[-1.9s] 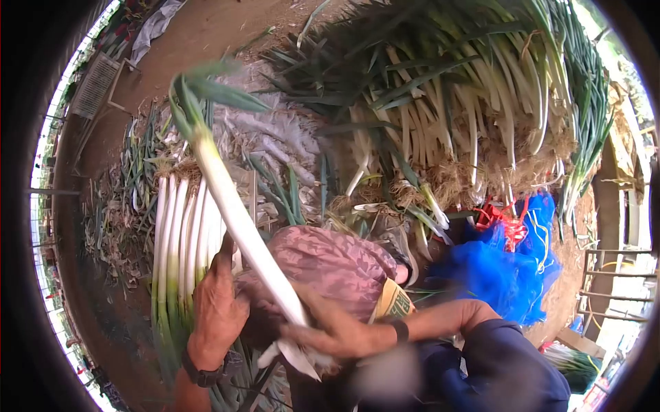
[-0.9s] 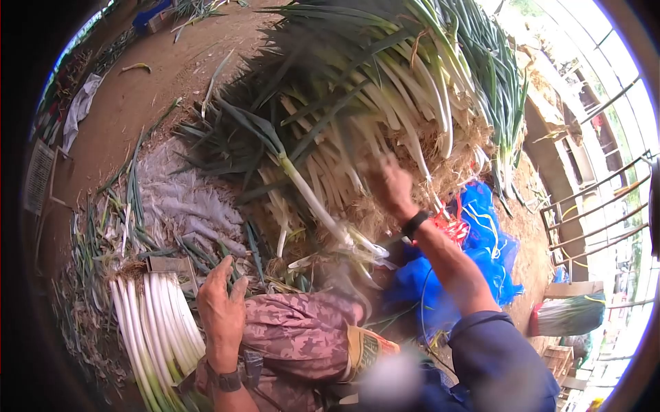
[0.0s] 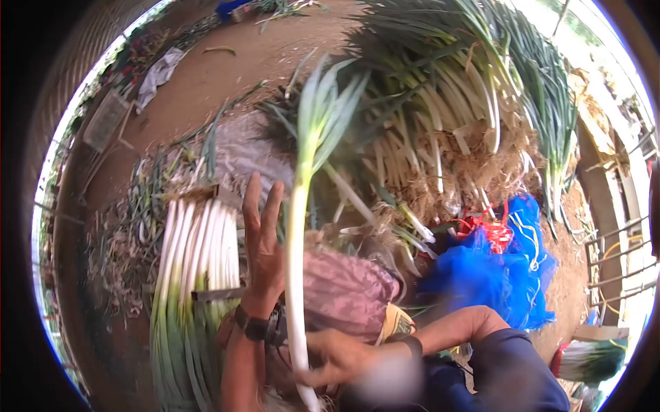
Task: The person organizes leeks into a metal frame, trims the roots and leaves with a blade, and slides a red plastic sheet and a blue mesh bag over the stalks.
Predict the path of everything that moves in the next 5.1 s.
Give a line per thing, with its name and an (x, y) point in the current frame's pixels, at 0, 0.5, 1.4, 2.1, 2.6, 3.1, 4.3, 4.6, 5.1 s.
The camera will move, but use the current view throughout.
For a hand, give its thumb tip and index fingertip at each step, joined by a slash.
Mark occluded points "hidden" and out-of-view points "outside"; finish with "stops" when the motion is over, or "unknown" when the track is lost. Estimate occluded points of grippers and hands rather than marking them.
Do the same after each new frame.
long clean leek: (300, 196) (126, 322) (162, 291) (166, 307) (166, 307) (166, 307) hidden hidden hidden
long flat metal clamp bar: hidden hidden hidden hidden hidden (134, 295) (198, 289) (200, 289) (197, 283)
left hand: (312, 230)/(280, 181) (74, 319)/(55, 306) (190, 311)/(172, 299) (166, 316)/(158, 308) (157, 302)/(158, 305) (148, 306)/(146, 296) (248, 286)/(246, 283) (258, 286)/(257, 285) (257, 278)/(250, 275)
right hand: (299, 374)/(295, 357) (312, 255)/(300, 246) (237, 225)/(236, 218) (177, 275)/(165, 256) (176, 275)/(166, 258) (179, 275)/(166, 260) (190, 253)/(181, 241) (195, 251)/(184, 242) (206, 222)/(194, 210)

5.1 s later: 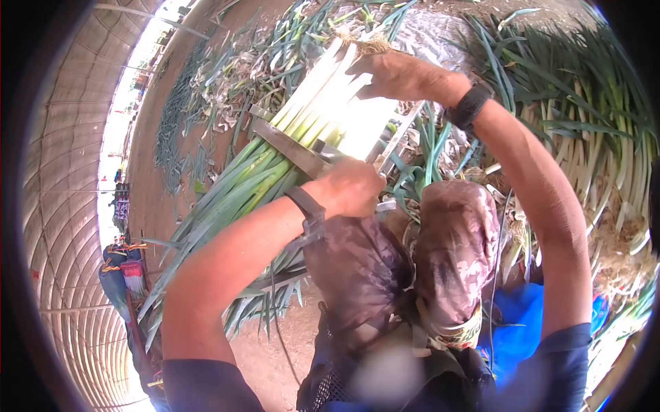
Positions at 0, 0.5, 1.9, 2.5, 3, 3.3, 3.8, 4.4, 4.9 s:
long flat metal clamp bar: (297, 154) (294, 156) (287, 169) (285, 175) (266, 171) stops
short metal latch lever: (342, 159) (342, 159) (342, 159) (342, 159) (342, 159) (325, 187) (323, 185) (320, 178) (326, 172)
bunch of leek scraps: hidden (421, 234) (421, 234) (421, 234) (421, 234) (421, 234) (426, 240) (478, 156) (421, 126)
left hand: (375, 198)/(369, 187) (375, 185)/(364, 184) (207, 271)/(201, 244) (168, 341)/(139, 330) (309, 217)/(298, 180) (318, 178)/(313, 154) (328, 169)/(324, 159) (327, 179)/(323, 168) (327, 184)/(324, 175)
right hand: (359, 94)/(348, 70) (358, 55)/(352, 42) (274, 152)/(283, 157) (280, 157)/(281, 154) (483, 166)/(484, 164) (446, 255)/(468, 244) (430, 271)/(441, 252) (466, 152)/(490, 147) (408, 149)/(428, 127)

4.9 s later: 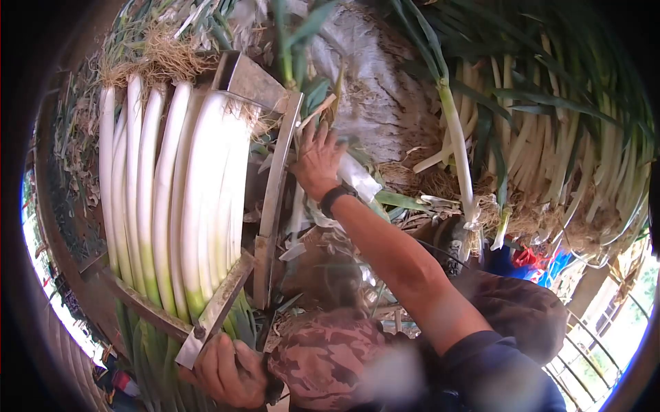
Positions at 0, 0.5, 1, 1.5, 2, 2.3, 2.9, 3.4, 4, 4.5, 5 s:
short metal latch lever: (217, 307) (206, 311) (193, 332) (202, 335) hidden hidden hidden (207, 362) stops
bunch of leek scraps: (315, 139) (335, 94) outside hidden hidden hidden hidden hidden hidden hidden hidden
left hand: (233, 342)/(222, 336) (238, 348)/(232, 343) (239, 352)/(230, 346) (247, 350)/(233, 346) (240, 361)/(227, 358) (240, 360)/(237, 351) (248, 374)/(248, 373) outside (211, 409)/(195, 410) outside outside
right hand: (301, 156)/(320, 116) (346, 94)/(336, 99) outside outside/(289, 7) (476, 192)/(468, 189) (427, 324)/(424, 320) (461, 307)/(459, 306) (443, 317)/(442, 317) (442, 313)/(441, 313) (473, 276)/(472, 274) (480, 297)/(477, 287)

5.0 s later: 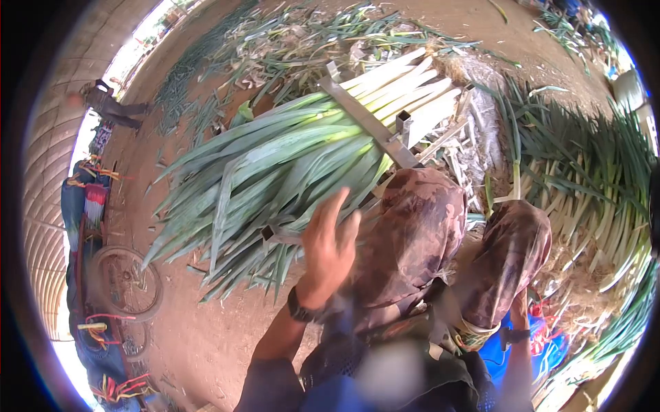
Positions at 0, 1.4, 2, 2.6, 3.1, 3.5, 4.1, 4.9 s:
metal end plate with arms: (465, 97) (465, 97) (465, 97) (464, 158) (576, 150) (552, 147) stops
pile of blue mesh bags: (521, 355) (521, 355) (521, 355) (521, 355) (521, 355) (521, 355) (521, 355) (493, 367)
left hand: (355, 212)/(344, 187) (418, 148)/(419, 148) (415, 149)/(411, 143) (397, 157)/(395, 152) (406, 151)/(401, 150) (401, 150)/(401, 147) (404, 142)/(400, 141) (387, 125)/(383, 121)
right hand: (509, 290)/(506, 286) (568, 279)/(567, 274) (507, 47)/(490, 44) (471, 143)/(465, 136) (570, 163)/(563, 161) (566, 154)/(561, 157) unknown

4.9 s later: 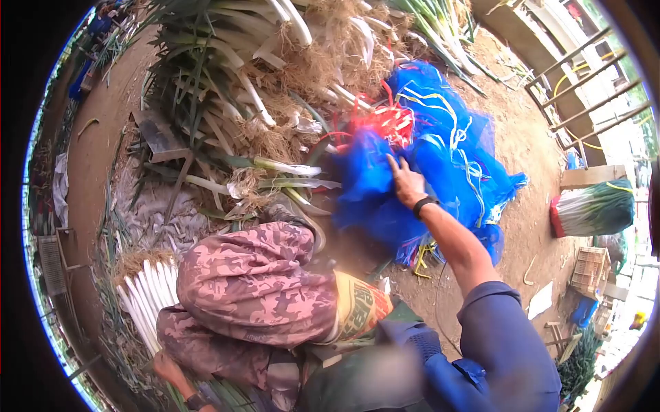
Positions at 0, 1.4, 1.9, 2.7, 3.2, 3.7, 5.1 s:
pile of blue mesh bags: (428, 170) (444, 204) stops
red plastic sheet: hidden (376, 138) (374, 140) (291, 172) (345, 295) (247, 263) (208, 325)
left hand: (162, 351)/(161, 349) (166, 363)/(164, 361) (167, 353)/(166, 351) (232, 298)/(169, 255) (295, 296)/(296, 283) (189, 293)/(186, 274) (171, 344)/(166, 332)
right hand: (400, 183)/(390, 160) (374, 136)/(383, 133) (397, 112)/(403, 119) (336, 189)/(355, 186) (325, 301)/(335, 283) (307, 253)/(289, 234) (407, 74)/(411, 69)

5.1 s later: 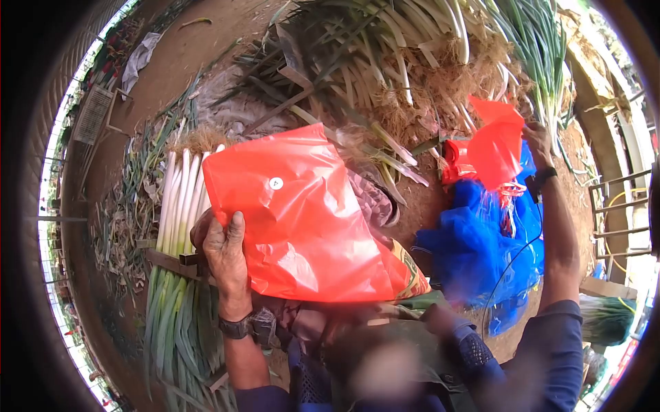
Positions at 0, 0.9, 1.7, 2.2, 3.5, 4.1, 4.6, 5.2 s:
red plastic sheet: (294, 216) (317, 224) (396, 231) (439, 221) (408, 215) (387, 222) (388, 226) (307, 155)
left hand: (239, 213)/(234, 201) (254, 199)/(246, 187) (325, 194)/(324, 177) (416, 250)/(417, 235) (378, 231)/(366, 189) (295, 184)/(251, 146) (332, 208)/(341, 190) (216, 179)/(199, 151)
right hand: (519, 125)/(522, 123) (386, 173)/(361, 182) (471, 218)/(454, 202) (409, 265)/(417, 248) (411, 181)/(420, 197) (389, 206)/(405, 224) (387, 218)/(400, 218) (395, 144)/(389, 135)

